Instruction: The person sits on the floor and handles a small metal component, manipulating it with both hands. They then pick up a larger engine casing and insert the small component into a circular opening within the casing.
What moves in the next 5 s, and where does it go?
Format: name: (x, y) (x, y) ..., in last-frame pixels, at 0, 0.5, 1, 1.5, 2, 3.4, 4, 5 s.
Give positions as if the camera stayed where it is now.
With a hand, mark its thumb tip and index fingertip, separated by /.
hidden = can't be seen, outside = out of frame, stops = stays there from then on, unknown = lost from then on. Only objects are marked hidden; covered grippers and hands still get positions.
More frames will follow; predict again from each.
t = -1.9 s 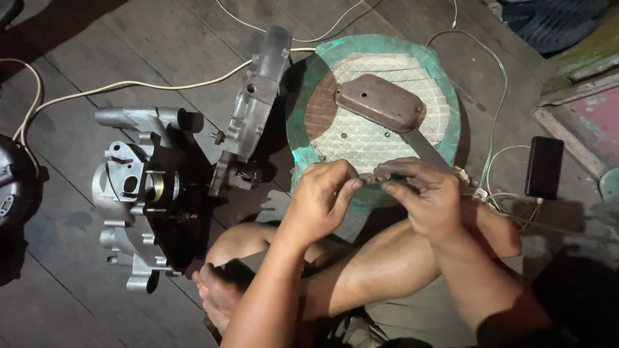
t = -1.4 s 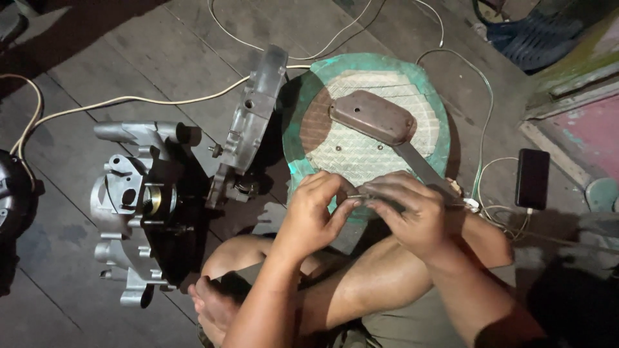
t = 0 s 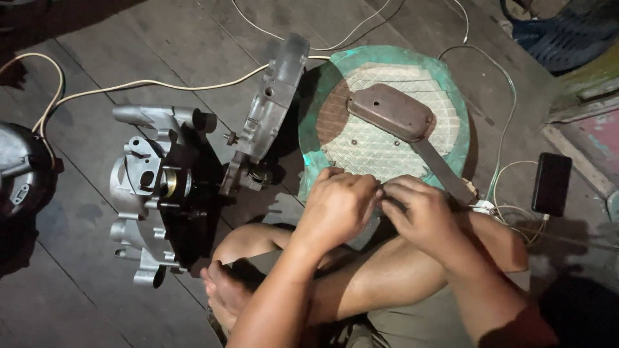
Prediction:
left hand: (377, 194)/(365, 197) (378, 203)/(374, 200) (382, 194)/(370, 199) (381, 203)/(371, 206) (381, 208)/(371, 205) (379, 205)/(369, 202) (378, 199)/(366, 206) (374, 207)/(369, 202)
right hand: (381, 204)/(381, 196) (382, 207)/(383, 206) (375, 209)/(386, 209) (378, 215)/(385, 213) (379, 211)/(380, 209) (379, 211)/(378, 204) (380, 209)/(381, 201) (379, 210)/(383, 205)

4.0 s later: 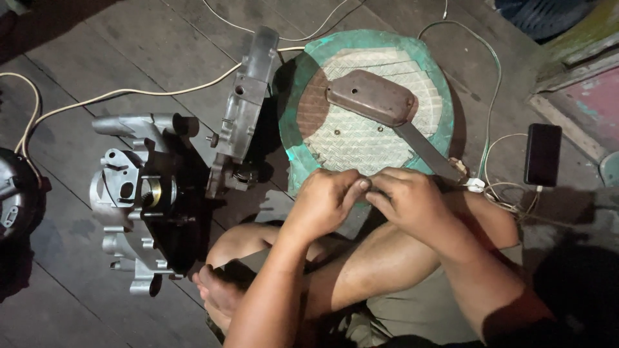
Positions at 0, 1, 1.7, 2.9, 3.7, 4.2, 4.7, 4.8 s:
small metal component: (369, 185) (366, 183) (363, 187) (366, 178) (360, 171) (356, 175) stops
left hand: (362, 187)/(352, 195) (361, 195)/(355, 190) (363, 198)/(350, 193) (357, 186)/(348, 188) (349, 177)/(341, 179) (352, 180)/(342, 184) (350, 184)/(344, 184) (350, 186)/(343, 187)
right hand: (369, 197)/(369, 189) (369, 197)/(373, 193) (370, 197)/(368, 188) (366, 191)/(361, 170) (370, 179)/(356, 162) (363, 183)/(356, 172) (361, 184)/(352, 174) (360, 187)/(353, 178)

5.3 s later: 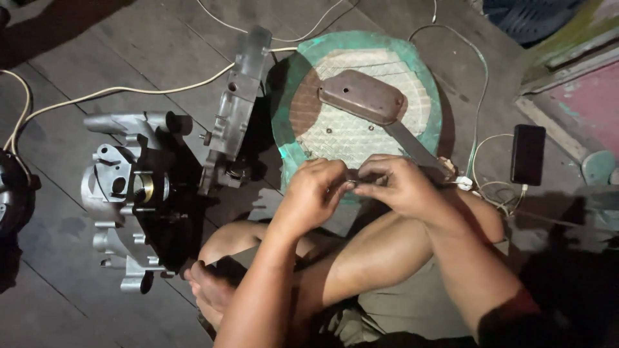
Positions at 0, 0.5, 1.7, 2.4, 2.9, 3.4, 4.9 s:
small metal component: (353, 180) (354, 178) (350, 180) (355, 179) (339, 175) (345, 174) (351, 170)
left hand: (350, 185)/(340, 186) (354, 178)/(341, 183) (349, 186)/(338, 187) (351, 185)/(340, 185) (336, 177)/(330, 185) (341, 182)/(336, 183) (343, 171)/(339, 175)
right hand: (356, 192)/(358, 183) (355, 192)/(359, 185) (359, 188)/(353, 178) (360, 191)/(358, 187) (342, 186)/(341, 168) (347, 178)/(345, 168) (350, 179)/(352, 173)

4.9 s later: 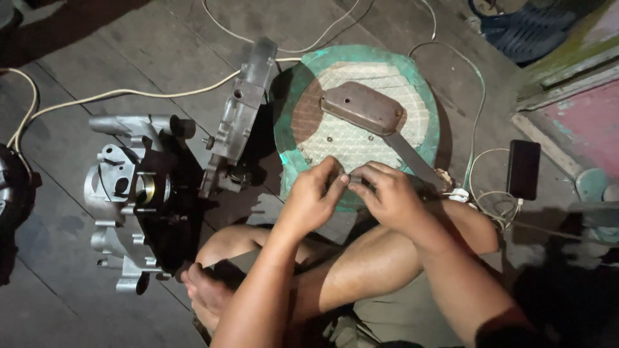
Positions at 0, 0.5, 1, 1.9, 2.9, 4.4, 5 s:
small metal component: (352, 180) (357, 177) (357, 174) (358, 173) (367, 175) stops
left hand: (344, 180)/(339, 184) (350, 178)/(342, 197) (346, 176)/(343, 182) (352, 177)/(353, 179) (365, 185)/(361, 187) (358, 175)/(362, 193) (356, 172)/(359, 190)
right hand: (350, 188)/(353, 182) (357, 185)/(359, 182) (368, 167)/(360, 168) (359, 174)/(360, 164) (365, 178)/(364, 170) (364, 179)/(364, 175) (368, 177)/(368, 171)

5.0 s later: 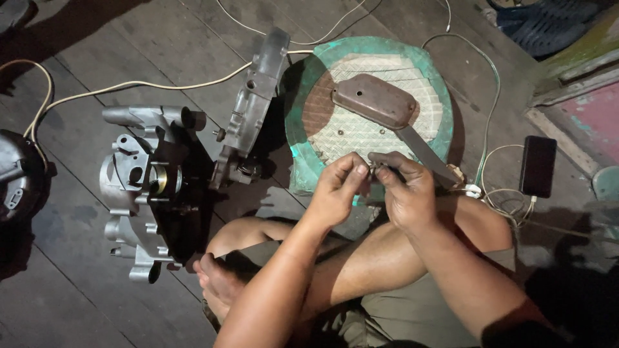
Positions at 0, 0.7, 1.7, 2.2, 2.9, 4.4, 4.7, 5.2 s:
small metal component: (373, 166) (376, 170) (377, 172) (375, 174) stops
left hand: (364, 165)/(366, 184) (373, 177)/(369, 184) (370, 179)/(369, 182) (366, 173)/(367, 189) (372, 175)/(372, 185) (361, 172)/(360, 194) (364, 178)/(363, 185) (369, 182)/(368, 184)
right hand: (375, 170)/(375, 164) (378, 173)/(375, 167) (376, 175)/(374, 168) (375, 178)/(371, 171) (380, 174)/(375, 167) (373, 184)/(366, 173) (370, 184)/(369, 169) (375, 179)/(376, 170)

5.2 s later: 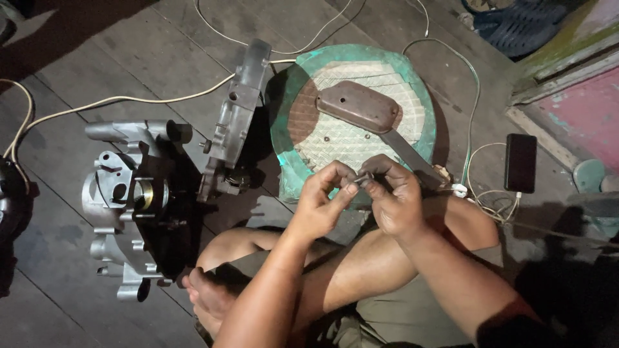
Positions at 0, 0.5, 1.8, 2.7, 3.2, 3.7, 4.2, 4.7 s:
small metal component: (362, 180) (363, 181) (365, 184) (364, 184) (359, 180) (350, 177) (349, 180) (352, 175)
left hand: (356, 185)/(355, 187) (354, 182)/(354, 195) (355, 186)/(356, 199) (354, 182)/(354, 203) (352, 183)/(350, 197) (339, 175)/(342, 197) (339, 175)/(343, 193) (343, 178)/(345, 188)
right hand: (362, 182)/(363, 173) (365, 184)/(363, 177) (363, 188)/(362, 179) (364, 188)/(363, 181) (360, 184)/(358, 176) (352, 178)/(353, 172) (347, 186)/(349, 178) (352, 182)/(353, 174)

